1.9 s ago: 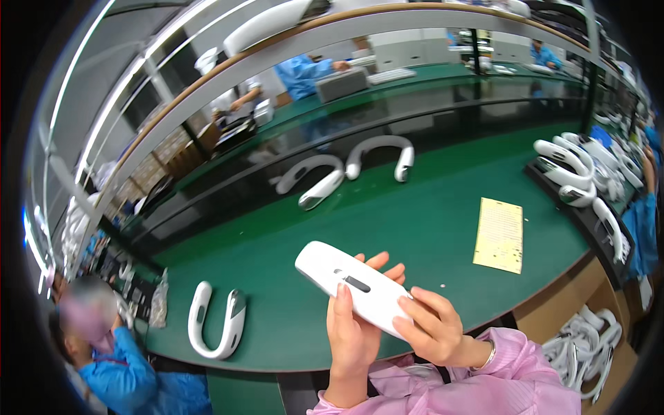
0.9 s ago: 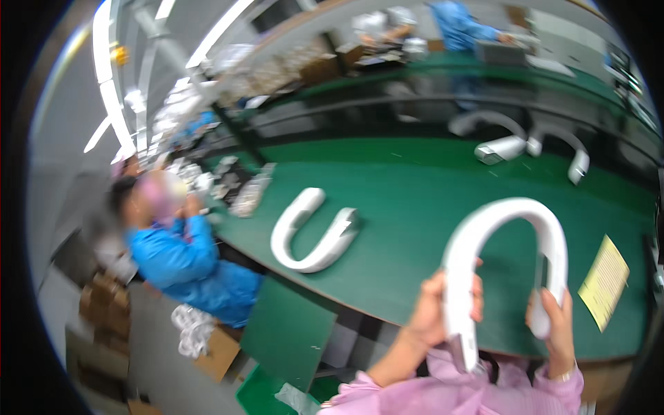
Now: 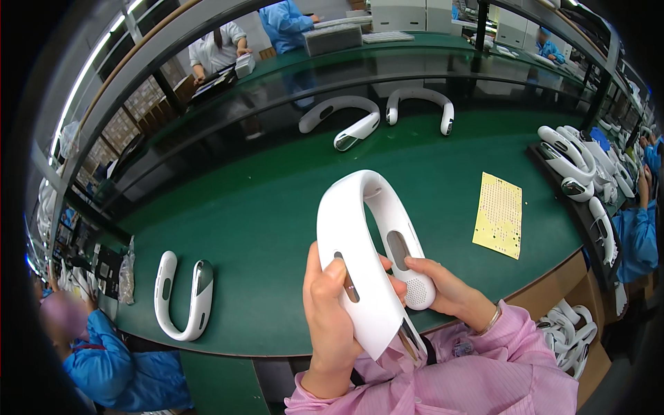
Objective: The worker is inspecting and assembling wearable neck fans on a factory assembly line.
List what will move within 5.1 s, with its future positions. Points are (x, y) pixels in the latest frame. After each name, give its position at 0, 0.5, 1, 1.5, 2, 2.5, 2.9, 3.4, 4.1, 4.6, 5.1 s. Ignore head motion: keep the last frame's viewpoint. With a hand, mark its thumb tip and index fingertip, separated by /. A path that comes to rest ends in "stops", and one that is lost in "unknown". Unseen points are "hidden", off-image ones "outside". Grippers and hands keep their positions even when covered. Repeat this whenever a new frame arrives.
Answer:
white neck fan: (358, 239) (385, 197) (405, 245) (436, 216) (414, 287) (388, 243) (374, 226) (335, 99) stops
white neck fan: (348, 117) (348, 117) (348, 117) (348, 117) (348, 117) (348, 117) (348, 117) (425, 92) (387, 108) (283, 271) (329, 278)
left hand: (327, 257)/(358, 240) (304, 284)/(332, 260) (341, 259)/(367, 249) (365, 324)/(328, 267) (302, 257)/(329, 246) (374, 287)/(374, 243) (355, 270)/(363, 241) (319, 250)/(324, 236) (332, 219)/(339, 195) (276, 287)/(311, 257) (305, 302)/(349, 275)
right hand: (407, 257)/(388, 265) (434, 262)/(424, 247) (435, 285)/(417, 232) (442, 233)/(452, 192) (447, 180)/(420, 200) (434, 188)/(401, 208) (407, 197)/(394, 211) (399, 121)/(404, 113) (414, 180)/(406, 143) (408, 243)/(399, 205) (430, 230)/(395, 248)

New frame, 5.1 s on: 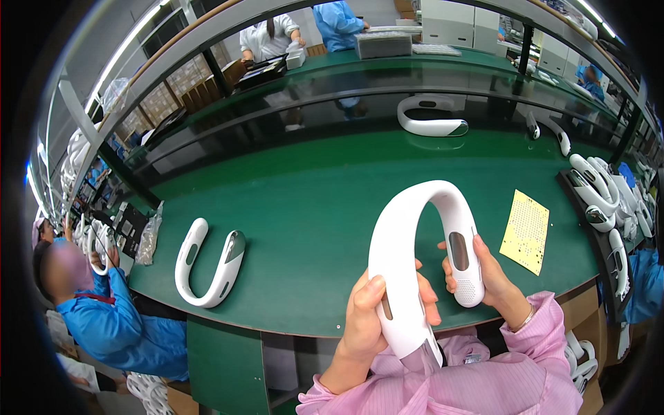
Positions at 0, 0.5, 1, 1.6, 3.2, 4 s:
white neck fan: (410, 249) (403, 259) (420, 255) (446, 266) (473, 239) (429, 284)
left hand: (375, 274)/(414, 257) (379, 286)/(409, 259) (408, 274)/(426, 248) (447, 279)/(449, 259) (387, 299)/(381, 260) (344, 248)/(379, 236)
right hand: (477, 233)/(443, 247) (475, 238)/(440, 254) (462, 240)/(433, 259) (458, 242)/(428, 260) (489, 240)/(497, 218) (473, 206)/(455, 215)

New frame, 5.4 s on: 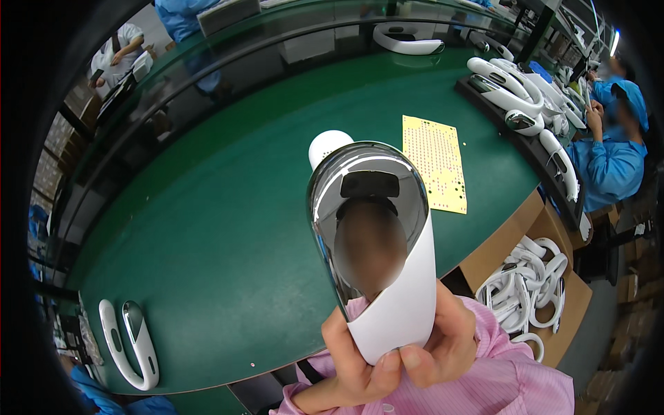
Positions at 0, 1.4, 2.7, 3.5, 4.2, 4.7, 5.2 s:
white neck fan: (379, 259) (328, 229) (437, 45) stops
white neck fan: (130, 351) (130, 351) (368, 234) (461, 318) (476, 330) (479, 344) (482, 363)
left hand: (390, 354)/(344, 294) (228, 282)/(277, 252) (327, 368)/(261, 317) (427, 337)/(418, 304) (430, 333)/(435, 314) (425, 335)/(431, 316) (423, 337)/(430, 317)
right hand: (401, 360)/(393, 279) (341, 322)/(326, 306) (399, 378)/(375, 333) (448, 314)/(446, 297) (437, 323)/(449, 297) (435, 326)/(448, 304) (428, 324)/(446, 308)

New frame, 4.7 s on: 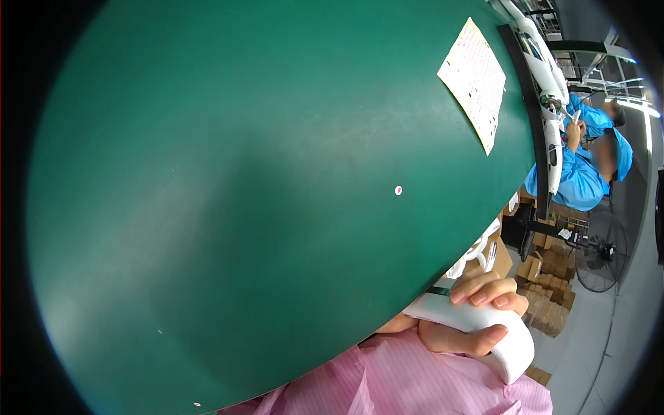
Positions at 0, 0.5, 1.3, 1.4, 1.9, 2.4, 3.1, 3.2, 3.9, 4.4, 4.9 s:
white neck fan: (482, 327) (480, 331) (480, 326) (480, 323) (485, 332) (498, 319) (490, 326) (502, 327) hidden hidden hidden
left hand: (417, 306)/(429, 285) (416, 308)/(427, 286) (421, 314)/(431, 292) (421, 313)/(431, 290) (422, 315)/(432, 290) (421, 318)/(431, 294) (420, 310)/(428, 282) (425, 309)/(431, 275) outside unknown
right hand: (505, 338)/(502, 302) (506, 340)/(504, 310) (501, 331)/(505, 301) (499, 330)/(504, 301) (489, 327)/(502, 302) (480, 295)/(490, 281) (450, 286)/(473, 280) (467, 289)/(479, 278) unknown

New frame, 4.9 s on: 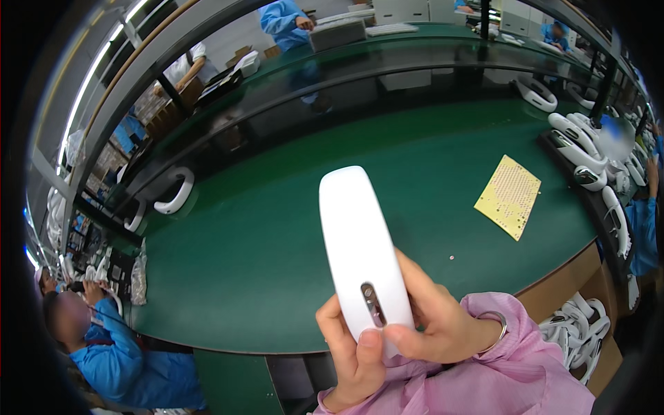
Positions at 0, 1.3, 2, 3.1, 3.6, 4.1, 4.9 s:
white neck fan: (363, 259) (348, 267) (361, 267) (534, 277) (548, 320) (536, 322) (532, 325)
right hand: (387, 334)/(375, 245) (368, 365)/(371, 280) (392, 339)/(382, 266) (585, 257)/(511, 213) (540, 291)/(541, 292) (542, 295)/(541, 290) (533, 296)/(538, 295)

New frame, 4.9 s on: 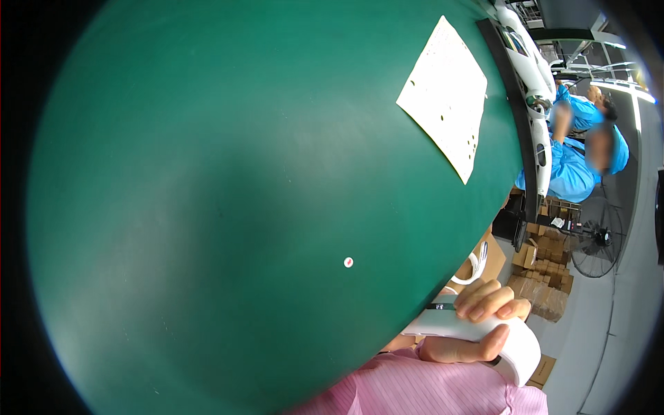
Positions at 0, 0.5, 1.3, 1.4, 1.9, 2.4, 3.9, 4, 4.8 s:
white neck fan: (482, 334) (482, 333) (484, 335) (487, 335) (496, 319) hidden hidden hidden hidden
left hand: (408, 321)/(428, 285) (409, 323)/(429, 285) (412, 329)/(431, 290) (412, 329)/(430, 290) (436, 354)/(449, 300) unknown
right hand: (509, 328)/(506, 311) (507, 334)/(506, 315) (501, 330)/(503, 312) (500, 326)/(503, 311) (539, 314)/(529, 294) unknown

